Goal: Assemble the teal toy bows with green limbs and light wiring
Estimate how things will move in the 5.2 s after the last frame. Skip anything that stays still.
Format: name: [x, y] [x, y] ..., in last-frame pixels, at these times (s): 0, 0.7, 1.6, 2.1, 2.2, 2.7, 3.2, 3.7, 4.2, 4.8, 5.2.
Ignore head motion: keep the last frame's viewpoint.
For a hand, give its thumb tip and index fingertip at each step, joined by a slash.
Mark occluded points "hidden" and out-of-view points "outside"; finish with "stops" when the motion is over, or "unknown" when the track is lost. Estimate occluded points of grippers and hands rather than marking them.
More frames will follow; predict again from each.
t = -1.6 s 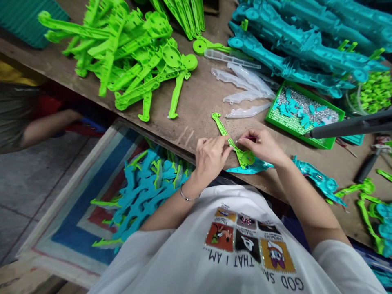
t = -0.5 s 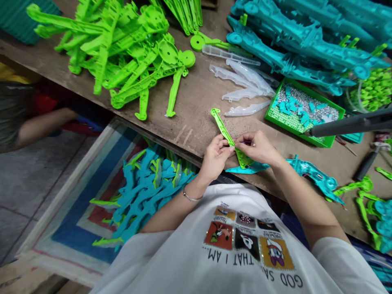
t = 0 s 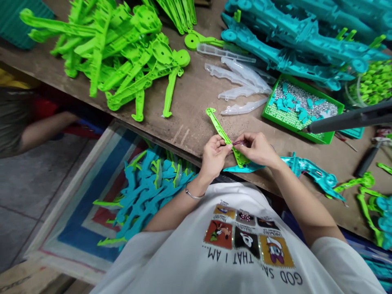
left hand: [236, 145]/[227, 139] [237, 147]/[230, 139] [235, 147]/[225, 132] [233, 137]/[225, 131] [232, 136]/[225, 131] [232, 139]/[225, 130] [231, 133]/[225, 131] [231, 132]/[225, 131] [232, 135]/[223, 134] [231, 131]/[225, 130] [231, 132]/[225, 130]
right hand: [237, 147]/[235, 147] [237, 152]/[229, 148] [232, 134]/[224, 128] [230, 133]/[218, 126] [234, 135]/[224, 124] [236, 143]/[228, 136] [228, 133]/[220, 124] [222, 124]/[209, 116] [217, 129]/[208, 130] [224, 125]/[216, 118] [226, 124]/[215, 116]

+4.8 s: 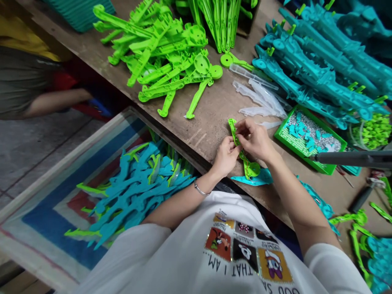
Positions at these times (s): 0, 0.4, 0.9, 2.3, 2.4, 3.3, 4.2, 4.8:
green ribbed bow limb half: [240, 149] [240, 148] [239, 145] [236, 139] [236, 141] [242, 149] stops
left hand: [246, 144]/[239, 142] [245, 145]/[239, 141] [245, 145]/[238, 141] [244, 147]/[236, 146] [244, 146]/[236, 144] [250, 155]/[239, 142] [250, 159]/[238, 141] [250, 160]/[238, 140]
right hand: [241, 137]/[235, 130] [243, 137]/[235, 127] [241, 137]/[236, 128] [236, 146]/[231, 145] [238, 146]/[231, 142] [249, 166]/[248, 156] [254, 165]/[251, 166] [254, 166]/[253, 168]

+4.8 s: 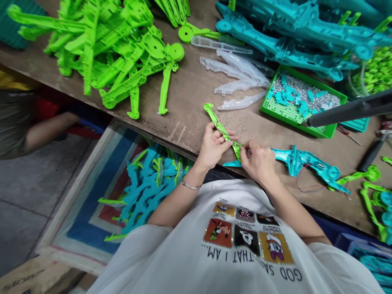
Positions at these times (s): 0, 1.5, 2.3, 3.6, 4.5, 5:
left hand: [236, 142]/[221, 124] [230, 140]/[232, 141] [225, 142]/[230, 143] [231, 144]/[229, 144] stops

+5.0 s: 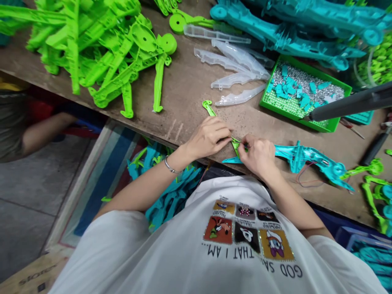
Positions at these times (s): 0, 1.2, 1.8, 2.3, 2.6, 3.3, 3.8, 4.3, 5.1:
left hand: [231, 139]/[229, 140] [235, 152]/[244, 146] [248, 158]/[256, 149] [251, 157]/[259, 147] [252, 158]/[262, 148] [258, 164]/[260, 147] [257, 163]/[261, 148] [257, 162]/[261, 148] [244, 96]/[246, 94]
right hand: [242, 143]/[243, 145] [256, 145]/[254, 145] [259, 147]/[258, 148] [268, 151]/[258, 150] [268, 147]/[263, 146] [274, 149]/[263, 149] [283, 150]/[279, 151] [282, 150]/[276, 150] [285, 149]/[277, 147]

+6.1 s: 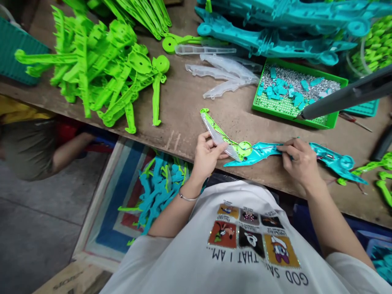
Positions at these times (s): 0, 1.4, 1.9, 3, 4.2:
green smooth bow limb cover: hidden hidden hidden [132, 27] [218, 133]
left hand: [228, 142]/[215, 135] [225, 144]/[204, 122] [190, 87]/[193, 84] [154, 65]/[151, 76] [191, 110]/[187, 100]
right hand: [285, 151]/[277, 150] [284, 151]/[277, 150] [283, 151]/[276, 150] [284, 149]/[279, 149] [229, 144]/[225, 137]

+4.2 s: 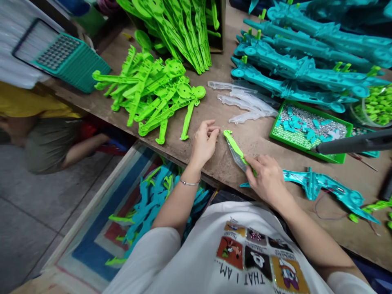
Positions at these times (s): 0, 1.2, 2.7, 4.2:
translucent plastic blade insert: [237, 159] [239, 163] [242, 152] [245, 148]
green smooth bow limb cover: [239, 154] [242, 157] [250, 150] [255, 151]
left hand: [217, 131]/[215, 122] [230, 134]/[226, 126] [258, 159]/[253, 157] [271, 166]/[260, 157]
right hand: [249, 165]/[245, 158] [235, 154]/[235, 147] [248, 153]/[245, 153] [268, 173]/[265, 162]

